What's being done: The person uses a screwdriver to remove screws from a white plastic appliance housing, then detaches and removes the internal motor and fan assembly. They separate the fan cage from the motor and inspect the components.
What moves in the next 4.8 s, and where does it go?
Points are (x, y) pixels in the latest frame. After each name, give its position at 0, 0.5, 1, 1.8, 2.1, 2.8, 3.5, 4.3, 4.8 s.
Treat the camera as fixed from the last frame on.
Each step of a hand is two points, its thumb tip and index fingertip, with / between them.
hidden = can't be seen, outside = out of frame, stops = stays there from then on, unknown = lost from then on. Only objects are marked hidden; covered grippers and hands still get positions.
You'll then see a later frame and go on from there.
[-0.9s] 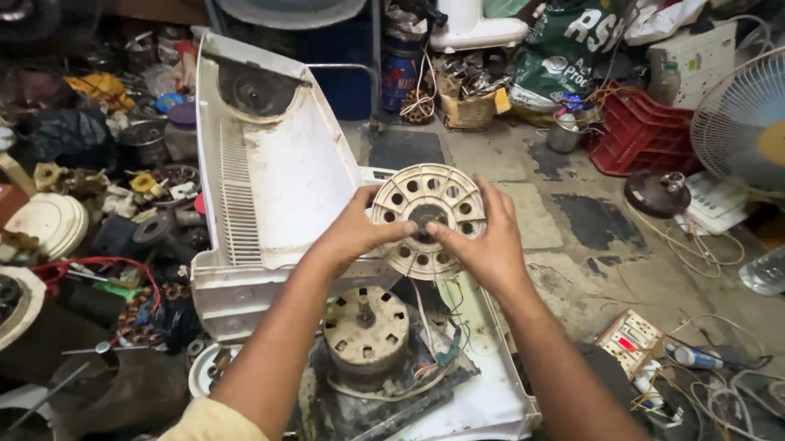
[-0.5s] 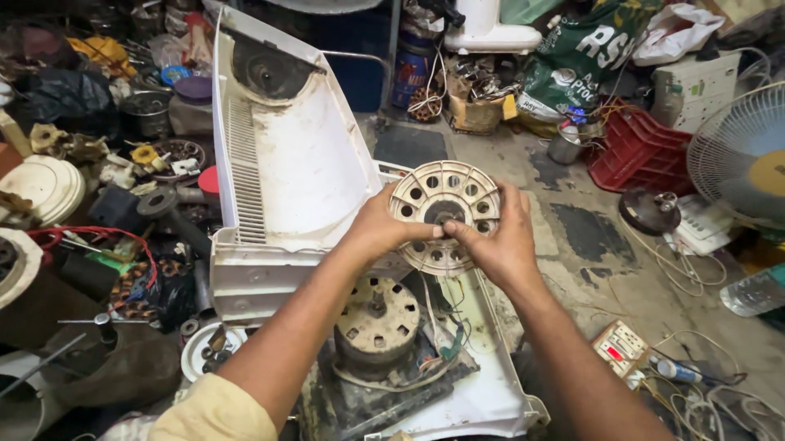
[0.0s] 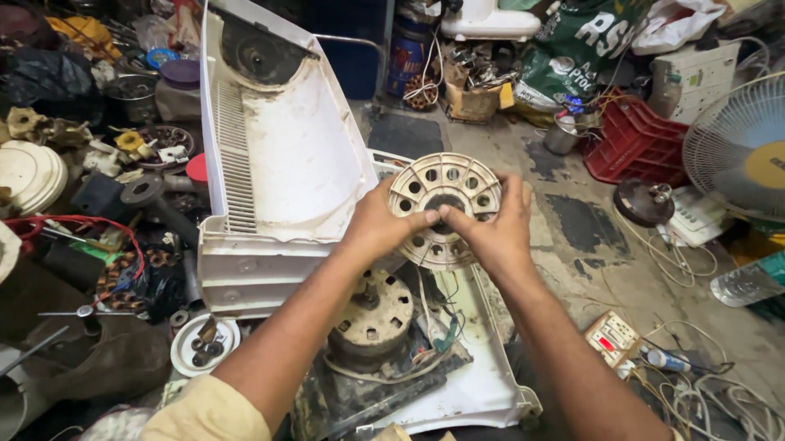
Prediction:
cream cylindrical fan cage: (444, 213) (452, 217) (630, 186) (602, 265) (589, 257) (538, 239) (597, 238) (585, 237) (590, 235)
left hand: (438, 219)/(404, 176) (434, 233)/(407, 176) (605, 187)/(590, 121) (629, 276)/(673, 188) (588, 284)/(653, 193) (538, 254)/(504, 154) (610, 263)/(594, 160) (599, 262)/(583, 159) (602, 260)/(639, 159)
right hand: (447, 212)/(491, 178) (481, 210)/(500, 183) (693, 191)/(676, 177) (699, 220)/(679, 212) (673, 208)/(657, 199) (593, 182)/(607, 167) (638, 199)/(633, 176) (669, 175)/(678, 149) (644, 167)/(647, 163)

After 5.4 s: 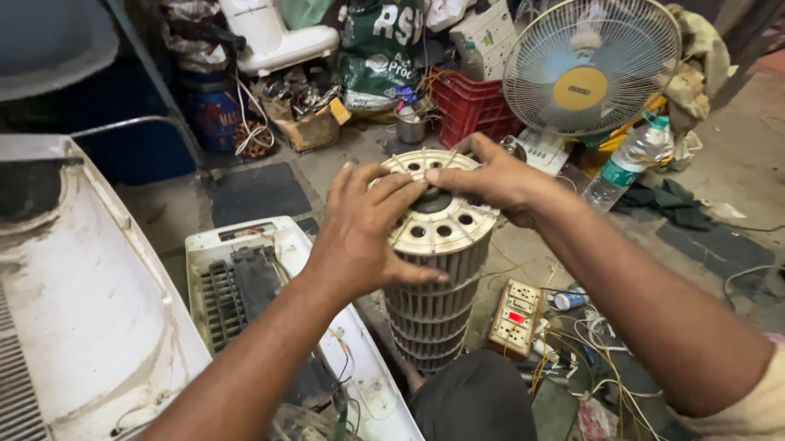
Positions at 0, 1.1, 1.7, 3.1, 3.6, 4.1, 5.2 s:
cream cylindrical fan cage: (433, 257) (442, 249) (423, 254) (420, 258) (432, 248) (438, 245) (459, 245)
left hand: (437, 288)/(420, 180) (433, 173)/(412, 173) (413, 188)/(376, 180) (358, 182)/(361, 172) (422, 196)/(403, 177) (438, 190)/(420, 173) (435, 267)/(393, 225)
right hand: (432, 176)/(449, 161) (452, 166)/(482, 153) (428, 183)/(452, 158) (482, 177)/(447, 176) (486, 177)/(455, 176) (480, 187)/(469, 154) (510, 189)/(496, 163)

